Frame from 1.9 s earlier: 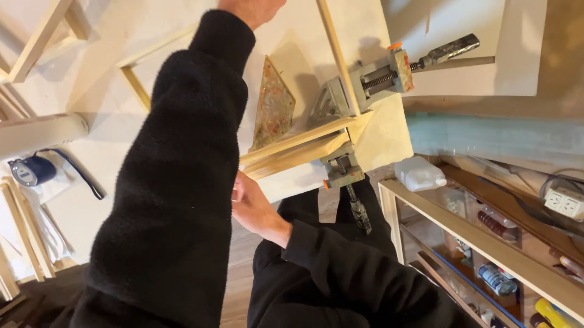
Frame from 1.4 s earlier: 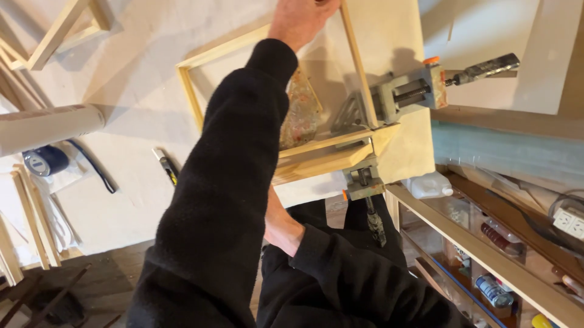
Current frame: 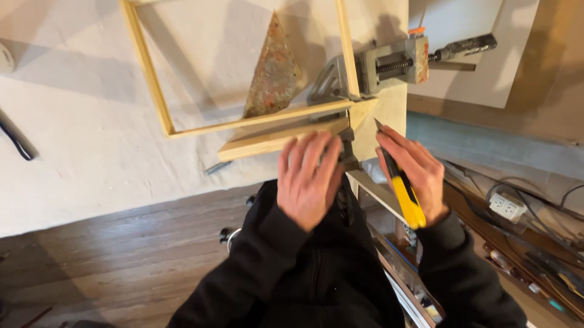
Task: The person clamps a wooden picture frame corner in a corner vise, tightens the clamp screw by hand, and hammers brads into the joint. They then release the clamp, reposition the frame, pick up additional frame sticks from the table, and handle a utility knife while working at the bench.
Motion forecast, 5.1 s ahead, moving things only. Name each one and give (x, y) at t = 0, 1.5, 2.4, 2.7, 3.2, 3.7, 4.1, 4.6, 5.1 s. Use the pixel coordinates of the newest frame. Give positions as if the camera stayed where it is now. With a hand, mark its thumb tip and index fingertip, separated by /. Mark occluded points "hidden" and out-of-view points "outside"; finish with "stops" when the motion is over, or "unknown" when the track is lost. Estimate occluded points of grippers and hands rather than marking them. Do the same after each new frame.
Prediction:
light wooden picture frame: (245, 53) (245, 53) (245, 53) (245, 53) (245, 53) (245, 53) (245, 53) (229, 68) (232, 71)
yellow and black utility knife: (401, 180) (401, 151) (412, 161) (448, 156) (315, 189) (112, 224) (96, 195) stops
thick mitred wooden block: (283, 141) (281, 141) (282, 142) (283, 143) (258, 153) stops
left hand: (342, 173)/(337, 142) (334, 148)/(334, 124) (332, 148)/(332, 125) (334, 152)/(334, 126) (249, 227)/(257, 227) (216, 254)/(223, 257) (140, 170)/(120, 153) (145, 136)/(141, 121) (158, 134)/(145, 119)
right hand: (380, 155)/(378, 136) (378, 138)/(375, 117) (383, 144)/(380, 124) (401, 160)/(396, 145) (291, 203)/(285, 200) (123, 202)/(115, 202) (285, 30)/outside (313, 18)/outside (312, 36)/(318, 8)

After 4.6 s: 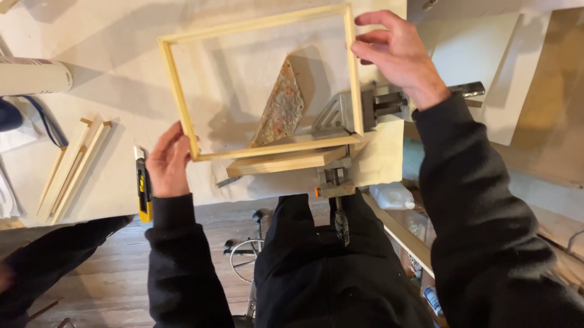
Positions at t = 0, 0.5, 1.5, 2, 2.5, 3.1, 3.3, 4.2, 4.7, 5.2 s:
light wooden picture frame: (269, 84) (272, 86) (259, 86) (255, 87) (270, 88) (264, 94) (263, 94) (280, 103) stops
paint-stained triangular plate: (281, 108) (281, 108) (321, 107) (320, 110) (322, 121) (317, 129) (316, 129) (334, 119) (334, 121) (338, 122)
thick mitred wooden block: (287, 162) (287, 162) (287, 162) (287, 162) (287, 162) (283, 161) (282, 161) (327, 156) (319, 162) (321, 164)
left hand: (185, 137)/(183, 123) (197, 136)/(187, 122) (305, 115)/(308, 83) (303, 116)/(307, 85) (295, 159)/(284, 112) (259, 169)/(267, 148) (258, 171)/(267, 148) (305, 177)/(319, 163) (328, 170)/(342, 159) (330, 173)/(342, 163)
right hand: (353, 45)/(357, 22) (350, 61)/(359, 36) (336, 49)/(341, 26) (337, 48)/(341, 27) (334, 125)/(316, 96) (340, 147)/(302, 121) (337, 143)/(301, 117) (355, 212)/(366, 198) (327, 232)/(343, 216) (340, 219)/(321, 222)

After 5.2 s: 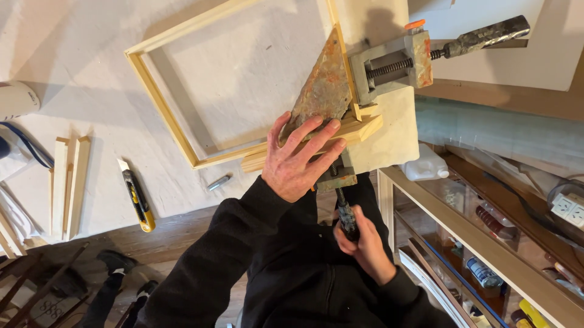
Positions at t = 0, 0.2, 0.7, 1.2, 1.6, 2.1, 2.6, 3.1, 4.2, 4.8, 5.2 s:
light wooden picture frame: (251, 77) (251, 77) (251, 77) (251, 77) (251, 77) (251, 77) (239, 110) (240, 102) stops
paint-stained triangular plate: (326, 89) (326, 89) (324, 89) (324, 88) (325, 89) (318, 92) (316, 108) stops
thick mitred wooden block: (312, 146) (313, 145) (316, 144) (310, 144) (308, 145) (301, 150) (298, 174) (306, 164) stops
black vise screw handle: (348, 221) (348, 221) (346, 221) (347, 222) (347, 224) (337, 231) stops
black paint-flecked vise screw handle: (488, 36) (488, 36) (488, 36) (488, 36) (488, 36) (488, 36) hidden hidden (457, 72) (456, 75) (456, 78)
left hand: (327, 156)/(340, 141) (327, 156)/(340, 140) (327, 156)/(340, 142) (326, 158)/(338, 141) (328, 157)/(338, 142) (328, 159)/(333, 145) (340, 172)/(345, 139) (338, 172)/(345, 141) stops
right hand: (356, 212)/(335, 218) (341, 226)/(352, 208) (358, 214)/(341, 211) (347, 214)/(338, 222) (346, 225)/(343, 217) (358, 215)/(354, 209) (300, 19)/(304, 4) (308, 24)/(303, 0) (454, 92)/(460, 65) (456, 89)/(458, 66) (455, 59)/(449, 78)

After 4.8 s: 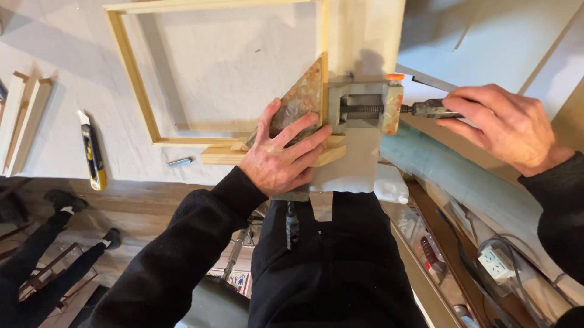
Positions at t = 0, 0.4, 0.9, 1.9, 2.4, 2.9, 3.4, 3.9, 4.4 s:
light wooden picture frame: (228, 73) (228, 73) (228, 73) (228, 73) (228, 73) (228, 73) (228, 73) (228, 73) (220, 24)
paint-stained triangular plate: (300, 103) (301, 102) (299, 102) (297, 101) (297, 73) (299, 51) (299, 51) (287, 71) (287, 71)
thick mitred wooden block: (274, 155) (275, 155) (273, 154) (270, 154) (262, 142) (290, 125) (298, 119) (271, 122) (262, 124)
black vise screw handle: (292, 231) (292, 231) (292, 231) (292, 231) (292, 231) (277, 208) (284, 204) hidden hidden
black paint-flecked vise screw handle: (447, 108) (447, 109) (445, 107) (440, 108) (432, 66) (432, 66) (432, 66) (432, 66) hidden
left hand: (307, 167)/(318, 146) (307, 168)/(318, 145) (306, 166)/(317, 145) (303, 166)/(312, 143) (298, 154)/(304, 125) (292, 141)/(324, 93) (293, 137)/(311, 98) (239, 108)/(256, 64) (195, 109)/(212, 99)
right hand: (442, 122)/(451, 101) (452, 90)/(442, 106) (434, 122)/(436, 92) (424, 109)/(432, 105) (424, 122)/(450, 113) (290, 200)/(269, 212) (277, 197)/(277, 203) (260, 145)/(316, 122) (260, 139)/(321, 123)

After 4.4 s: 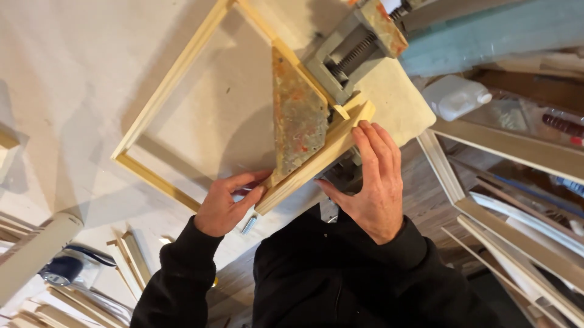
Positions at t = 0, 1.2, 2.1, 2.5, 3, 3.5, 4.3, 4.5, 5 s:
thick mitred wooden block: (315, 162) (298, 176) (295, 177) (285, 180) (287, 177) (288, 177) (286, 177) (285, 176) (285, 171)
right hand: (322, 177)/(358, 126) (333, 176)/(348, 136) (332, 177)/(345, 138) (343, 172)/(362, 133) (346, 118)/(355, 108) (347, 117)/(357, 111) (349, 117)/(357, 110) (349, 113)/(354, 109) (341, 111)/(344, 104)

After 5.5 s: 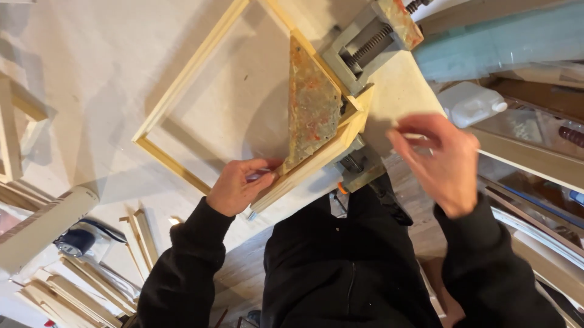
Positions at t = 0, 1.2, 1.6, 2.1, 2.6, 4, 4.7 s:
light wooden picture frame: (248, 108) (252, 108) (255, 106) (244, 127) stops
paint-stained triangular plate: (311, 102) (311, 102) (311, 102) (311, 102) (293, 92) (315, 132) (315, 132)
thick mitred wooden block: (308, 164) (309, 166) (311, 165) (338, 152) (331, 144) (308, 177) (308, 177)
black vise screw handle: (392, 206) (395, 207) (392, 206) (391, 207) (387, 208) hidden (382, 244)
black paint-flecked vise screw handle: hidden hidden hidden hidden hidden (454, 24) (460, 44)
left hand: (273, 175)/(281, 163) (275, 177)/(282, 165) (275, 175)/(284, 162) (314, 173)/(316, 153) (346, 157)/(353, 119) (377, 228)/(373, 210) (399, 231)/(400, 249)
right hand: (392, 135)/(401, 123) (399, 198)/(385, 198) (373, 202)/(388, 197) (371, 198)/(386, 204) (369, 198)/(384, 208) (444, 161)/(451, 143) (427, 75)/(446, 48)

